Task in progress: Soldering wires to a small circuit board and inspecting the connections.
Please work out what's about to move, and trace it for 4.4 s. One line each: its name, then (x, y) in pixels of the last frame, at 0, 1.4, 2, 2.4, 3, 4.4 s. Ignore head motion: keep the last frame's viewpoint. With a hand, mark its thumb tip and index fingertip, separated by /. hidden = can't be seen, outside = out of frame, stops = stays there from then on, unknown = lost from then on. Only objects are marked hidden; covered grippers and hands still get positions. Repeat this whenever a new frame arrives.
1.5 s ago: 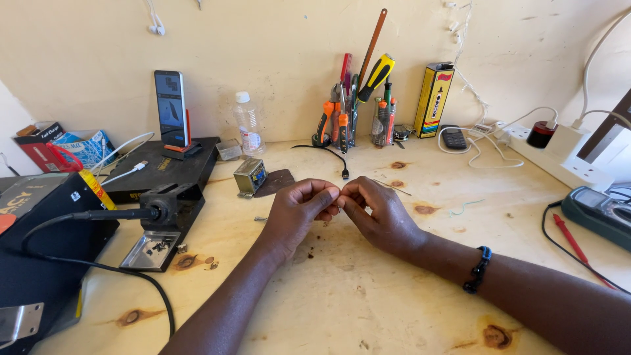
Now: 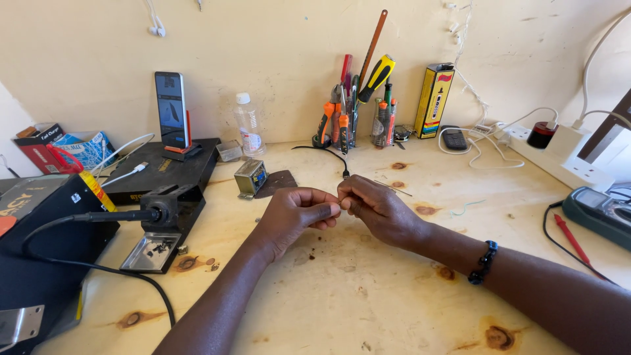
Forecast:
short wires with white connector: hidden (349, 199) (354, 194) (358, 191) (344, 189) (363, 202)
left hand: (338, 208)/(338, 204) (341, 214)/(348, 191) (338, 218)/(336, 192) (333, 214)/(329, 185) (337, 212)/(328, 185) (338, 212)/(338, 185)
right hand: (343, 198)/(339, 201) (356, 193)/(358, 191) (349, 193)/(348, 197) (347, 216)/(342, 213) (347, 201)/(345, 195) (344, 206)/(347, 202)

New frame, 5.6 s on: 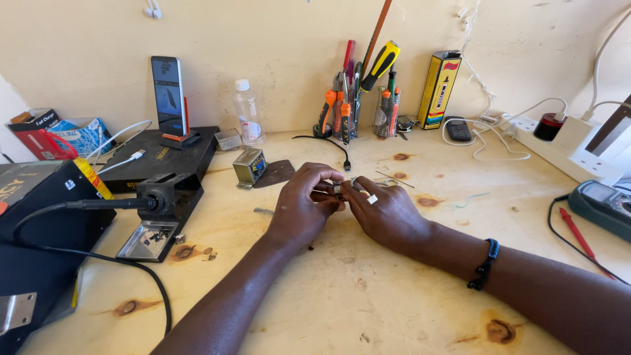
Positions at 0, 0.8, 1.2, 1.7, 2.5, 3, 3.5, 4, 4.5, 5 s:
short wires with white connector: (361, 188) (353, 177) (353, 174) (358, 166) (357, 165) (349, 161) (357, 158) (352, 162) stops

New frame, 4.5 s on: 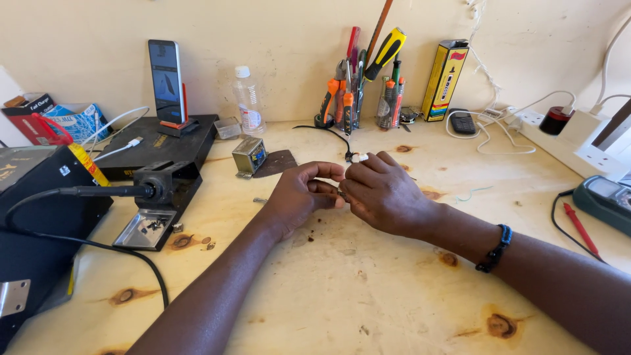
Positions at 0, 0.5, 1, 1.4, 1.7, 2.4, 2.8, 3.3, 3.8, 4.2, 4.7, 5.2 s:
short wires with white connector: (354, 157) (355, 155) (360, 147) (360, 145) (354, 143) (357, 140) (353, 140) (352, 140) (362, 136) (355, 136) (347, 139) (342, 145)
left hand: (345, 204)/(343, 173) (343, 203)/(341, 174) (338, 196)/(336, 169) (337, 194)/(335, 167) (336, 195)/(335, 168) (336, 190)/(336, 167) (336, 191)/(336, 167) (335, 188)/(335, 166) (335, 186)/(336, 166) (334, 187)/(335, 165) (336, 189)/(336, 162) (338, 194)/(342, 170)

